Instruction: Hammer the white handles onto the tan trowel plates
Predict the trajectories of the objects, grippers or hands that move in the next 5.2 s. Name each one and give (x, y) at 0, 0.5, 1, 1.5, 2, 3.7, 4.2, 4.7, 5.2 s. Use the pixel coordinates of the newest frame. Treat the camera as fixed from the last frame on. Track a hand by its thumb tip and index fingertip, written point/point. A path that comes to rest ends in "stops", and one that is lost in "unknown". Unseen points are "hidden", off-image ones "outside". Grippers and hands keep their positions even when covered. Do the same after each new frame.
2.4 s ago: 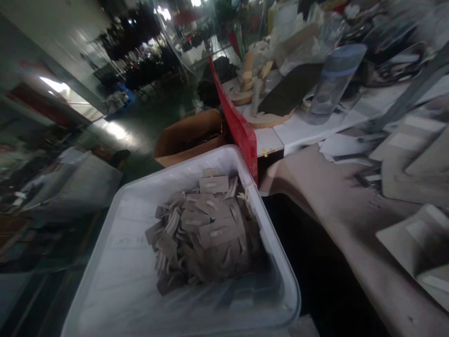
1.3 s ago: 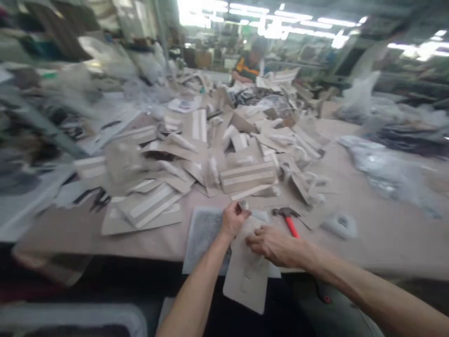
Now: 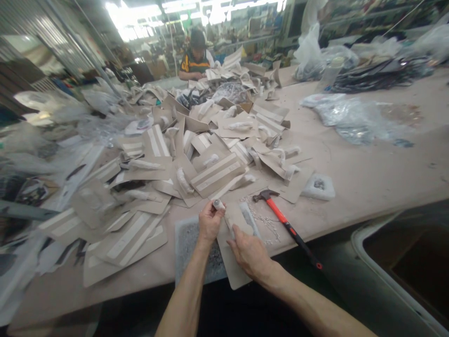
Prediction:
claw hammer with red and black handle: (283, 220) (283, 220) (283, 220) (272, 214) (286, 180) (278, 222) stops
small white cylindrical punch tool: (218, 204) (218, 207) (222, 208) (225, 211) (225, 210) (214, 208) (215, 206) (208, 205) (220, 207)
tan plate with white handle: (296, 180) (296, 180) (296, 180) (296, 180) (296, 180) (296, 180) (297, 179) (269, 212) (239, 248)
left hand: (226, 207)/(222, 203) (226, 208)/(223, 206) (227, 212)/(226, 206) (227, 216)/(230, 212) (227, 216)/(230, 211) (220, 208)/(216, 207) (220, 207)/(218, 206) (214, 204)/(211, 202) (227, 208)/(226, 206)
right hand: (230, 240)/(230, 231) (227, 243)/(227, 231) (286, 229)/(290, 227) (271, 218)/(274, 227) (273, 201)/(273, 209) (282, 173)/(292, 168) (297, 164)/(299, 157) unknown

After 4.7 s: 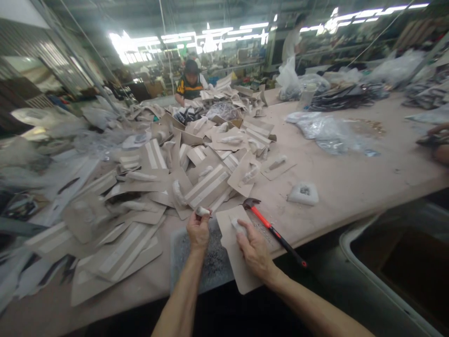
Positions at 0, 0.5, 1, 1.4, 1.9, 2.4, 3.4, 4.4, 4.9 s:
claw hammer with red and black handle: (269, 227) (269, 227) (268, 227) (264, 219) (259, 219) (261, 222) (254, 221) (269, 228) (269, 228)
small white cylindrical punch tool: (203, 213) (214, 214) (217, 213) (220, 216) (218, 211) (216, 213) (222, 216) (218, 215) (199, 205)
tan plate with white handle: (260, 217) (233, 253) (236, 252) (236, 252) (236, 252) (236, 252) (236, 252) (236, 252) (231, 257)
left hand: (208, 211)/(206, 209) (221, 214)/(219, 212) (222, 216)/(221, 212) (223, 219)/(225, 215) (223, 216)/(223, 213) (222, 214)/(221, 212) (224, 219)/(226, 217) (226, 217)/(223, 213) (204, 206)/(201, 203)

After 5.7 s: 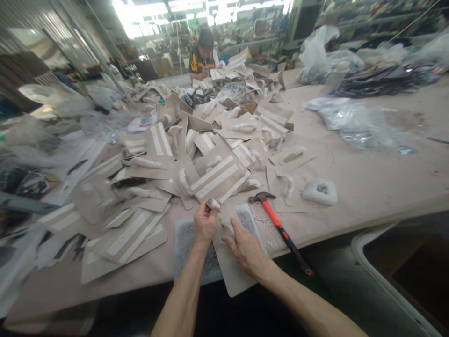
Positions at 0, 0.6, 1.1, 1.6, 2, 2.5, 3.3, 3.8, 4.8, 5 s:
claw hammer with red and black handle: (278, 224) (273, 221) (276, 227) (253, 216) (257, 220) (253, 219) (285, 229) stops
small white cylindrical punch tool: (213, 204) (214, 209) (217, 214) (219, 215) (219, 215) (219, 214) (192, 215) (194, 223) (199, 220) (212, 210)
tan plate with white handle: (286, 188) (286, 188) (286, 188) (286, 188) (286, 188) (286, 188) (286, 188) (286, 188) (236, 246) (239, 247)
left hand: (221, 205)/(217, 201) (220, 212)/(219, 208) (221, 217)/(221, 211) (221, 218)/(223, 214) (221, 218)/(224, 213) (221, 218)/(223, 213) (198, 215)/(196, 213) (201, 224)/(203, 224) (205, 221)/(201, 216) (219, 212)/(215, 206)
right hand: (225, 237)/(228, 221) (262, 221)/(265, 214) (269, 230)/(272, 231) (255, 218)/(258, 223) (258, 225)/(261, 228) (256, 225)/(256, 227) (234, 225)/(231, 216) (210, 212)/(210, 203) (237, 231)/(233, 222) (229, 234)/(231, 229)

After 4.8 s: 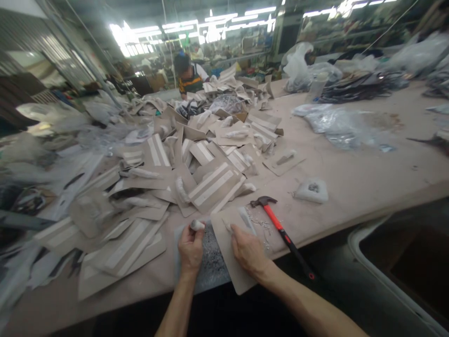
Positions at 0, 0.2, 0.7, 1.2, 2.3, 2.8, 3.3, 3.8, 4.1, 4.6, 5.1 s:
claw hammer with red and black handle: (279, 227) (279, 227) (278, 226) (277, 226) (257, 215) (284, 224) (284, 224) (284, 224) (284, 224) (282, 222) (273, 219)
small white cylindrical punch tool: (197, 226) (210, 215) (218, 211) (220, 208) (226, 214) (225, 214) (217, 203) (216, 207) (223, 209) (225, 211) (228, 212)
tan plate with white handle: (235, 249) (238, 250) (240, 251) (240, 251) (240, 251) (240, 251) (232, 253) (243, 253) stops
left hand: (203, 225)/(200, 222) (216, 216)/(213, 211) (223, 212)/(221, 209) (225, 213)/(222, 208) (227, 219)/(229, 213) (228, 219)/(229, 214) (222, 204)/(220, 203) (223, 208)/(220, 205) (229, 212)/(225, 206) (230, 212)/(228, 209) (233, 216)/(232, 212)
right hand: (235, 234)/(231, 226) (227, 237)/(229, 232) (275, 228)/(279, 224) (276, 229)/(278, 230) (258, 220)/(259, 221) (254, 233)/(242, 223) (238, 244)/(239, 241) (231, 236)/(236, 227) (230, 237)/(235, 225) (282, 228)/(287, 227) (267, 221)/(269, 227)

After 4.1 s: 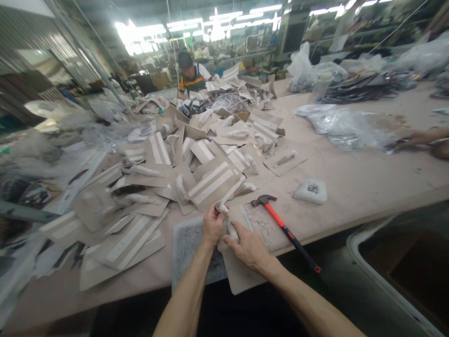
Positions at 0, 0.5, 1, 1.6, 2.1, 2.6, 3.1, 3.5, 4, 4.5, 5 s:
claw hammer with red and black handle: (281, 224) (280, 222) (270, 218) (263, 205) (279, 224) stops
small white cylindrical punch tool: (221, 207) (223, 209) (226, 211) (228, 213) (228, 213) (199, 214) (205, 220) (206, 219) (197, 221) (217, 208) (221, 211)
tan plate with white handle: (241, 250) (243, 251) (243, 251) (243, 251) (243, 251) (235, 235) hidden hidden hidden hidden hidden
tan plate with white handle: (215, 186) (215, 186) (215, 186) (215, 186) (215, 186) (215, 186) (215, 186) (210, 187) (217, 237) (240, 251) (242, 251)
left hand: (227, 210)/(224, 205) (228, 211)/(226, 207) (231, 214)/(230, 210) (230, 216)/(232, 212) (232, 217)/(232, 212) (205, 214)/(203, 212) (210, 221)/(209, 217) (210, 219)/(208, 216) (202, 222)/(199, 219) (224, 211)/(222, 207) (227, 213)/(225, 210)
right hand: (227, 234)/(233, 223) (280, 228)/(285, 227) (265, 220)/(266, 226) (260, 208)/(262, 213) (276, 225)/(278, 225) (239, 219)/(234, 210) (202, 199)/(195, 188) (211, 184)/(204, 179) (238, 228)/(225, 228) (247, 240)/(241, 248) (269, 225)/(261, 220)

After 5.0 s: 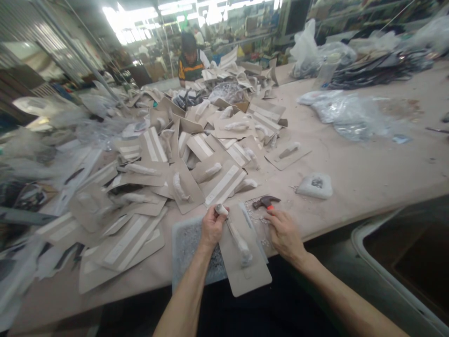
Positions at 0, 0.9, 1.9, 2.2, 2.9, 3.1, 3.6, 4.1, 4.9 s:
claw hammer with red and black handle: (281, 225) (272, 209) (281, 218) (284, 219) (284, 219) (284, 219) (284, 219) (283, 220) (274, 214)
small white cylindrical punch tool: (220, 210) (227, 212) (227, 213) (220, 209) (224, 203) (227, 208) (229, 208) (231, 208) (234, 212)
left hand: (227, 211)/(225, 208) (230, 217)/(230, 211) (230, 218)/(230, 212) (226, 210)/(221, 207) (231, 207)/(227, 201) (234, 210)/(231, 207) (235, 211)/(233, 208) (236, 213)/(235, 209) (236, 216)/(239, 213)
right hand: (271, 223)/(262, 218) (263, 210)/(263, 214) (268, 217)/(262, 205) (236, 253)/(235, 251) (232, 230)/(234, 226) (234, 235)/(236, 229) (235, 234)/(238, 230) (270, 221)/(274, 210) (277, 218)/(283, 223)

